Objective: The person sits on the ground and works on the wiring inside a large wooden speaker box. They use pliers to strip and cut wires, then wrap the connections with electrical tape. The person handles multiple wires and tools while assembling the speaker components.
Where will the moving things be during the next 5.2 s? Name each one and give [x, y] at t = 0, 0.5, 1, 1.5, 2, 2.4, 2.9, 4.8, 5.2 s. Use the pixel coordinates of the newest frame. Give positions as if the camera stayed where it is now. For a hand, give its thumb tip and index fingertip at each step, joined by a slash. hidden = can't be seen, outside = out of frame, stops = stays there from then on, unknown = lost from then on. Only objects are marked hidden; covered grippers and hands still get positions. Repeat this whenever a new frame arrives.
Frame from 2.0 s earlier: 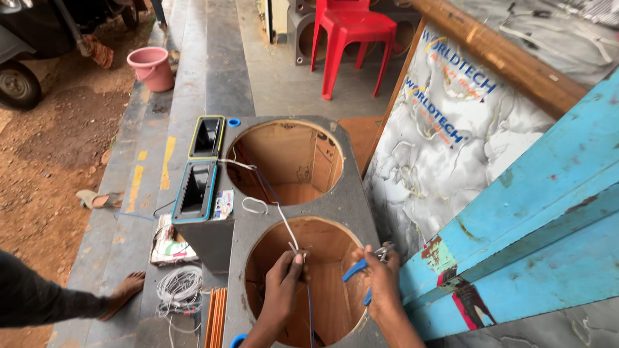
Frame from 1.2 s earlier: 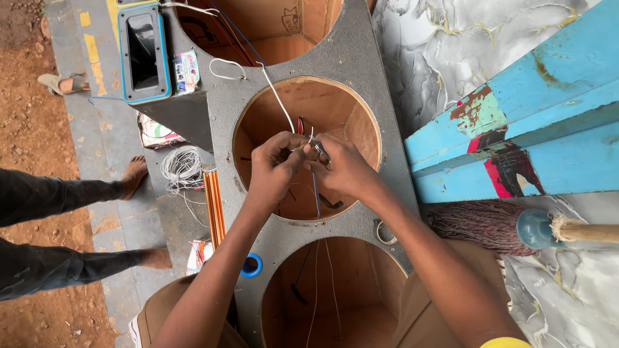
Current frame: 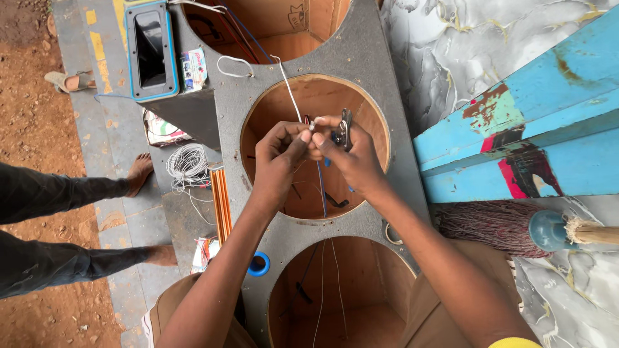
blue-handled wire stripper pliers: [342, 135] [329, 162] [400, 127] [388, 189] [376, 120] [373, 44] hidden outside outside
roll of black electrical tape: [392, 233] [392, 233] [392, 233] [395, 216] [353, 135] [348, 77] stops
short piece of white wire: [292, 97] [288, 112] [215, 101] hidden hidden hidden hidden hidden hidden
left hand: [306, 133]/[312, 132] [294, 130]/[297, 134] [144, 124]/[171, 126] [166, 136]/[171, 141] [207, 127]/[202, 134] [234, 134]/[225, 119] [255, 159]/[242, 138] outside [221, 2]/outside
right hand: [323, 138]/[322, 125] [307, 170]/[313, 169] [377, 117]/[377, 112] [398, 217]/[396, 189] [356, 125]/[366, 117] [371, 62]/[375, 33] [397, 19]/[389, 23] outside [354, 3]/outside

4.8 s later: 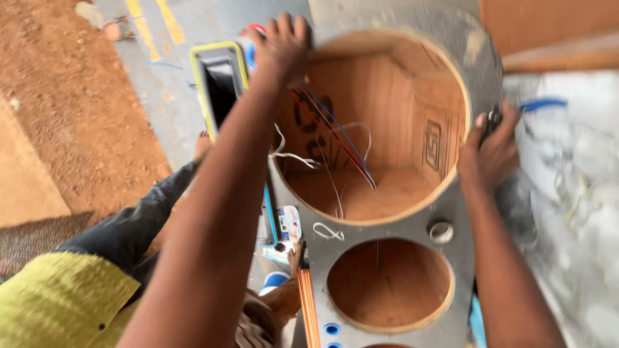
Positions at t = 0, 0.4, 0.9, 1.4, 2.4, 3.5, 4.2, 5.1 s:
blue-handled wire stripper pliers: [503, 114] [513, 117] [447, 173] [502, 130] [313, 152] [314, 129] [319, 119] [360, 149]
thin white speaker lead wire: hidden hidden hidden hidden hidden hidden [354, 195] [384, 164]
left hand: [297, 45]/[296, 8] [317, 53]/[317, 34] [333, 18]/outside outside [430, 153]/[417, 151] [343, 183]/[336, 184] [350, 187]/[347, 189] [383, 162]/[385, 162]
right hand: [493, 129]/[520, 110] [491, 121]/[516, 110] [492, 132]/[520, 126] [471, 139]/[503, 121] [317, 150]/[318, 160] [315, 126]/[309, 128] [320, 114]/[317, 114] [367, 149]/[368, 146]

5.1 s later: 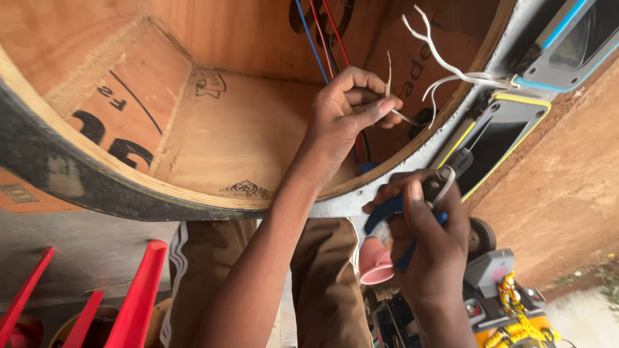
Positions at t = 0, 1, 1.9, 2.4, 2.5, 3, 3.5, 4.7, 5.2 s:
blue-handled wire stripper pliers: [426, 198] [317, 155] [278, 170] [294, 143] [284, 143] [281, 148] [292, 158] [372, 140] [357, 130]
thin white speaker lead wire: [389, 92] [328, 132] [288, 181] [343, 146] [340, 148] [334, 147] [343, 150] [393, 125] hidden
left hand: [389, 101]/[382, 90] [330, 120]/[336, 105] [278, 186]/[289, 175] [330, 166]/[340, 161] [327, 165]/[335, 159] [325, 159]/[333, 154] [339, 160]/[346, 154] [385, 130]/[393, 132] [408, 98]/[419, 93]
right hand: [416, 184]/[401, 177] [301, 151]/[332, 146] [261, 146]/[304, 160] [261, 128]/[299, 151] [242, 143]/[290, 157] [229, 164]/[276, 168] [247, 169]/[288, 177] [344, 121]/[359, 151] [327, 122]/[339, 132]

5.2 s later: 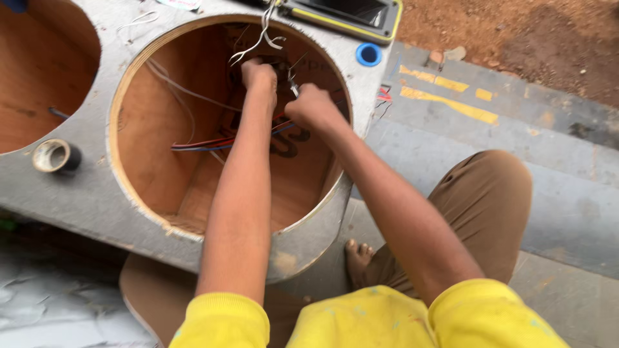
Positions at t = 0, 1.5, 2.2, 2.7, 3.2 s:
blue-handled wire stripper pliers: [295, 90] [317, 76] hidden hidden hidden
left hand: [270, 68]/[265, 62] [310, 72]/[311, 66] [321, 76]/[315, 65] [309, 63]/[308, 55] [300, 59]/[296, 57]
right hand: [296, 109]/[302, 102] [305, 94]/[312, 91] [308, 89]/[319, 81] [305, 80]/[309, 84] [304, 74]/[298, 76]

